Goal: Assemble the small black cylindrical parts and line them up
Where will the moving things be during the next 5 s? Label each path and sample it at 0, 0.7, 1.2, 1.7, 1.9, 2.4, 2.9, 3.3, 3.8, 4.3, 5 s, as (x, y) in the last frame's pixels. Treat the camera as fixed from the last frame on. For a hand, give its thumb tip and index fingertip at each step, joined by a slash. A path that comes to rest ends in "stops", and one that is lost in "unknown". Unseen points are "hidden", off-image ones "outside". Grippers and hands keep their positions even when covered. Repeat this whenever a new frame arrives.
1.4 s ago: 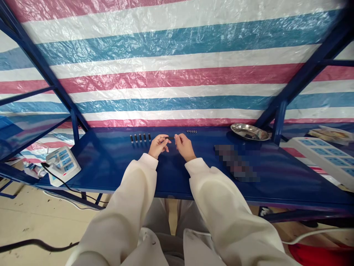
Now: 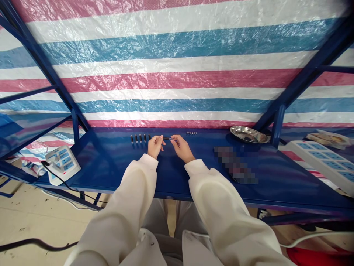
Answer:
small black cylindrical part: (166, 138) (168, 140) (167, 144) (178, 131) (175, 128) (174, 131) stops
small black cylindrical part: (149, 137) (149, 137) (149, 137) (149, 137) (149, 137) (149, 137) (149, 137) (149, 137) (149, 137) (153, 140) (167, 139)
left hand: (163, 135)/(163, 140) (168, 138)/(166, 141) (167, 138)/(165, 143) (166, 141)/(165, 146) (168, 142)/(167, 146) (168, 143)/(168, 147) (164, 143)/(161, 133) (158, 142)/(146, 131) (157, 140)/(145, 133) (159, 140)/(155, 136) (170, 140)/(170, 138)
right hand: (171, 141)/(171, 138) (170, 142)/(170, 142) (168, 148)/(166, 148) (178, 135)/(178, 136) (176, 134)/(177, 134) (179, 136)/(178, 136) (179, 137)/(180, 135) (179, 138)/(182, 134) (175, 143)/(175, 144) (174, 143)/(174, 145) (174, 135)/(174, 143)

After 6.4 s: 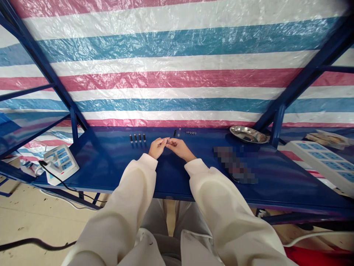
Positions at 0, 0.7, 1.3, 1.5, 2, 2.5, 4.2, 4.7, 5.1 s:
small black cylindrical part: (175, 133) (175, 133) (175, 133) (175, 133) (175, 133) (175, 133) (172, 124) (173, 127) (173, 130)
small black cylindrical part: (167, 142) (176, 134) stops
left hand: (167, 139)/(170, 141) (164, 140)/(168, 142) (169, 142)/(172, 146) (169, 142)/(172, 145) (168, 142)/(172, 145) (169, 142)/(172, 145) (170, 129)/(171, 128) (171, 130)/(171, 129) (173, 132)/(174, 132)
right hand: (165, 145)/(169, 147) (175, 137)/(176, 138) (175, 136)/(175, 137) (175, 136)/(175, 138) (176, 138)/(177, 138) (179, 140)/(179, 141) (182, 134)/(186, 133) (182, 137)/(184, 135) (182, 136)/(182, 136)

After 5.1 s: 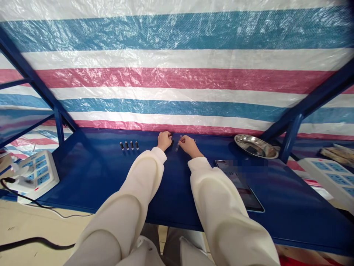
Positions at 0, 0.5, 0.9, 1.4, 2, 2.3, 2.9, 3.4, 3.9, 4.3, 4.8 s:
small black cylindrical part: (137, 144) (137, 144) (137, 144) (137, 144) (137, 144) (137, 144) (137, 144) (137, 143) (137, 142) (154, 144) (160, 147)
left hand: (170, 137)/(171, 137) (171, 139)/(170, 138) (172, 140)/(171, 138) (171, 141)/(171, 140) (163, 141)/(166, 138) (161, 143)/(164, 144) (156, 149)/(159, 149) (142, 145)/(137, 136) (139, 145)/(139, 141) (154, 144)/(155, 143) (165, 147)/(163, 146)
right hand: (180, 142)/(179, 141) (178, 143)/(177, 142) (177, 142)/(176, 141) (175, 142)/(175, 141) (183, 147)/(179, 144) (175, 152)/(177, 149) (175, 145)/(175, 145) (175, 145)/(176, 145) (176, 145)/(176, 145) (172, 142)/(173, 148) (172, 143)/(172, 152)

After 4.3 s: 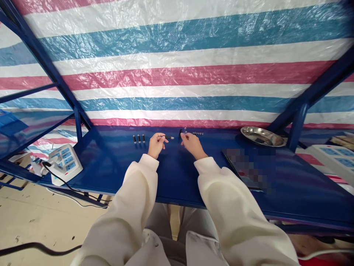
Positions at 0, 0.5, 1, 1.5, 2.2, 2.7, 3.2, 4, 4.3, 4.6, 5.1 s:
small black cylindrical part: (164, 137) (170, 138) (171, 138) (170, 141) (170, 140) (169, 137) (166, 136) (173, 138) (177, 138) stops
left hand: (164, 136)/(165, 136) (175, 138)/(173, 138) (173, 138)/(173, 139) (171, 136)/(171, 143) (169, 134)/(170, 147) (172, 136)/(172, 138) (171, 135)/(168, 137) (176, 140)/(175, 140) (179, 139)/(178, 138) stops
right hand: (181, 135)/(181, 141) (181, 134)/(182, 143) (181, 134)/(182, 144) (180, 135)/(182, 145) (179, 135)/(180, 144) (179, 137)/(179, 138) (177, 141)/(174, 140) (186, 141)/(186, 142) stops

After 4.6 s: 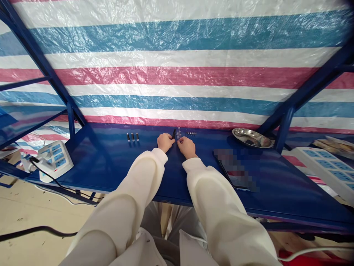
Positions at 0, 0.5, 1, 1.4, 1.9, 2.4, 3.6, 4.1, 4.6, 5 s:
small black cylindrical part: (137, 136) (137, 136) (137, 136) (137, 134) (138, 136) (139, 135) (163, 140) stops
left hand: (174, 140)/(173, 139) (174, 139)/(173, 139) (167, 142)/(166, 136) (140, 137)/(136, 129) (141, 137)/(137, 131) (140, 137)/(139, 134) (166, 142)/(164, 139) (166, 138)/(165, 137) (164, 136)/(163, 142) (163, 136)/(163, 140)
right hand: (179, 142)/(179, 142) (178, 141)/(178, 142) (178, 141)/(180, 142) (174, 143)/(176, 147) (169, 146)/(172, 151) (168, 145)/(172, 151) (170, 138)/(171, 145) stops

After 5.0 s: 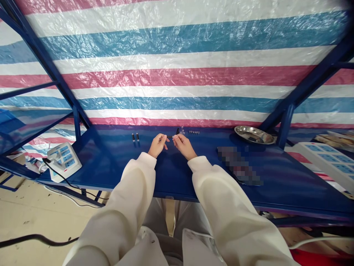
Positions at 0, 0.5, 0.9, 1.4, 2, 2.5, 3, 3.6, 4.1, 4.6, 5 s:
small black cylindrical part: (168, 138) (168, 138) (168, 138) (169, 138) (168, 138) (168, 138) (166, 137) (162, 137) (158, 137) (166, 137) (174, 138)
left hand: (168, 135)/(167, 139) (168, 136)/(167, 139) (166, 134)/(165, 144) (168, 136)/(166, 143) (166, 134)/(163, 145) (167, 134)/(166, 139) (164, 132)/(163, 140) (167, 135)/(166, 139) (161, 135)/(159, 138) (168, 139)/(165, 140) (176, 140)/(175, 139)
right hand: (175, 135)/(174, 141) (175, 135)/(174, 141) (174, 136)/(173, 142) (175, 135)/(175, 142) (174, 136)/(174, 142) (175, 135)/(175, 141) (171, 139)/(170, 140) (169, 142)/(168, 141) (184, 142)/(182, 141) stops

